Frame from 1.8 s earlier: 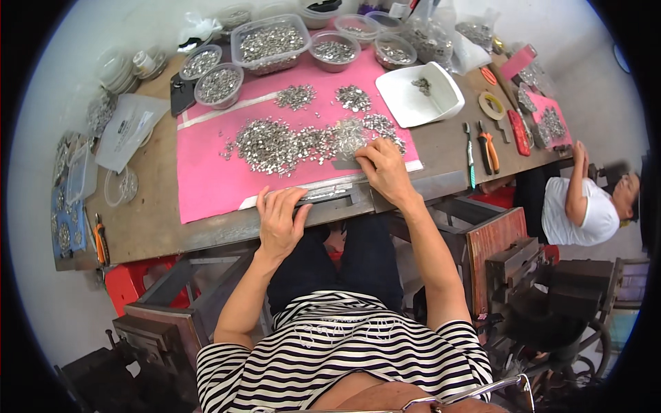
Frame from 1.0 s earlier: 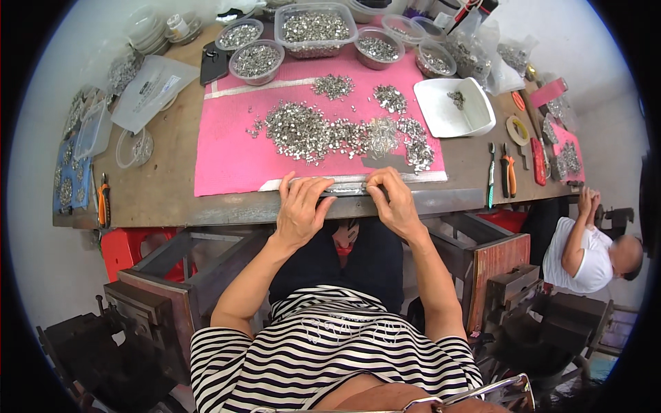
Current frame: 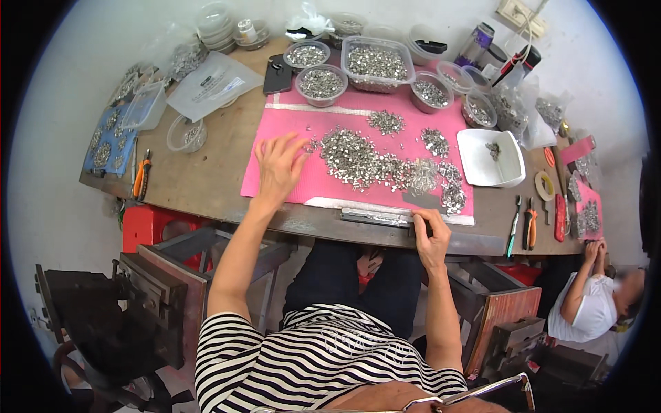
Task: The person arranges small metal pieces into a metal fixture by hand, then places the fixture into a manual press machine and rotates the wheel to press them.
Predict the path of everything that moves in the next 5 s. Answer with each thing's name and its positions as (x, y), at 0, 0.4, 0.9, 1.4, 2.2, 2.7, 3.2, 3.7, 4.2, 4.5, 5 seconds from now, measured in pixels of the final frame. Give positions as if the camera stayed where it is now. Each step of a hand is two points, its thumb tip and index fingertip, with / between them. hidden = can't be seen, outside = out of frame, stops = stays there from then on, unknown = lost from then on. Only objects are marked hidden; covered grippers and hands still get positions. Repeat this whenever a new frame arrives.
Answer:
left hand: (306, 156)/(307, 145) (303, 155)/(303, 150) (323, 183)/(322, 179) (326, 190)/(325, 187) (373, 217)/(371, 213) (376, 218)/(374, 214) (378, 222)/(377, 216) (310, 151)/(312, 143) (313, 148)/(310, 145) (299, 149)/(297, 147) (319, 184)/(316, 181)
right hand: (415, 216)/(415, 212) (385, 196)/(387, 191) (382, 196)/(386, 195) (382, 195)/(383, 193) (385, 218)/(388, 215) (384, 201)/(384, 196) (368, 186)/(370, 184) (384, 198)/(382, 194) (399, 198)/(402, 196) (395, 212)/(398, 210) (388, 218)/(390, 215)

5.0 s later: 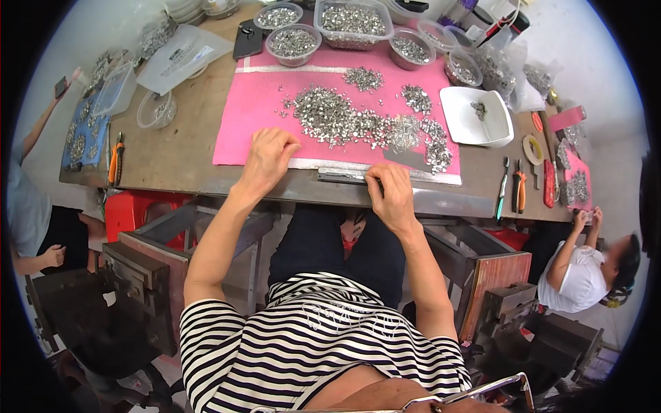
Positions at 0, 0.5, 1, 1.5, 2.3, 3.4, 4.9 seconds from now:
long metal fixture: (351, 177) (351, 177) (351, 177) (374, 177) (376, 177) (368, 177) (368, 177)
left hand: (295, 145)/(292, 143) (297, 146)/(294, 144) (310, 150)/(310, 146) (366, 176)/(366, 172) (362, 184)/(367, 171) (359, 184)/(357, 178) (359, 186)/(358, 180)
right hand: (370, 178)/(373, 175) (370, 170)/(370, 166) (345, 140)/(347, 139) (378, 155)/(383, 153) (381, 158)/(382, 154) (378, 176)/(381, 175) (383, 177)/(386, 173)

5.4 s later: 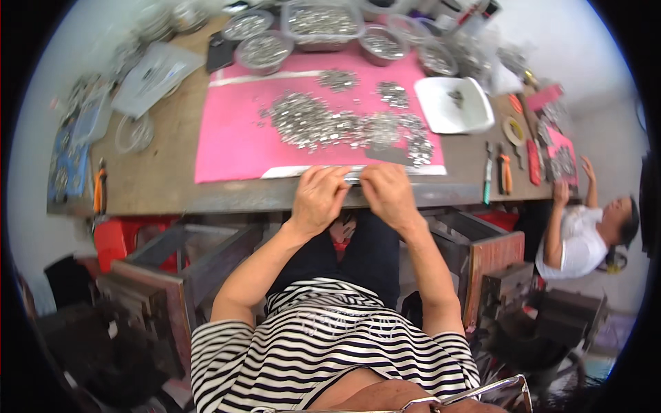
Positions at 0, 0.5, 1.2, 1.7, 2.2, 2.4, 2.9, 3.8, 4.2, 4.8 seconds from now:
long metal fixture: (352, 178) (329, 176) (419, 198) (503, 287) (496, 287) (508, 291) stops
left hand: (341, 187)/(341, 178) (307, 186)/(299, 168) (382, 175)/(388, 160) (510, 259)/(518, 260) (509, 278)/(516, 273) (497, 297)/(513, 277) (481, 306)/(510, 281) (489, 307)/(515, 282) (492, 304)/(515, 282) (502, 284)/(515, 278)
right hand: (362, 182)/(364, 178) (358, 193)/(365, 163) (436, 239)/(455, 222) (486, 308)/(494, 316) (486, 299)/(492, 310) outside outside outside outside unknown

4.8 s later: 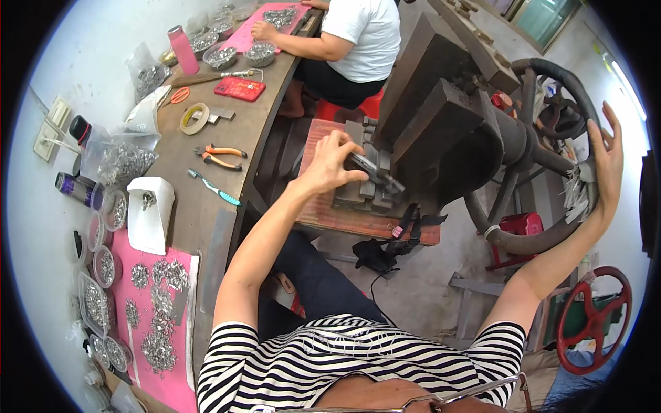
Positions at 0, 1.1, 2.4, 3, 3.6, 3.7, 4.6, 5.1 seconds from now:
long metal fixture: (374, 171) (206, 330) (195, 345) stops
large dark press handwheel: (535, 155) (500, 223) hidden hidden hidden hidden hidden hidden
left hand: (362, 176)/(362, 151) (212, 342)/(199, 342) (207, 346)/(188, 348) (208, 341)/(188, 344) stops
right hand: (592, 120)/(602, 104) (218, 308)/(202, 305) (206, 314)/(192, 306) (167, 259)/(162, 259) (191, 279)/(187, 280) (192, 283)/(188, 284) (198, 314)/(194, 315) (204, 315)/(197, 317)

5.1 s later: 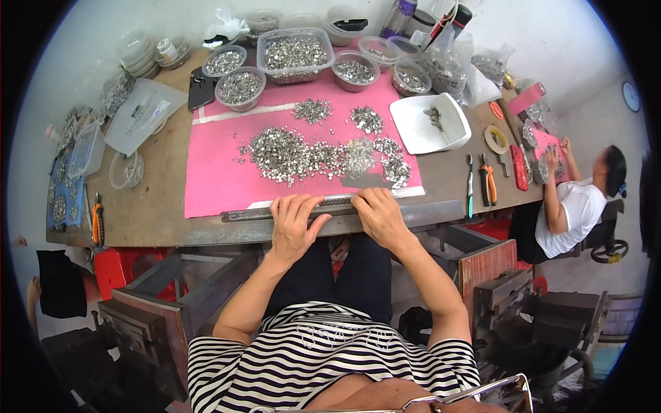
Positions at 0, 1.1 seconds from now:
left hand: (327, 217)/(319, 197) (301, 200)/(296, 189)
right hand: (360, 208)/(356, 200) (386, 150)/(390, 149)

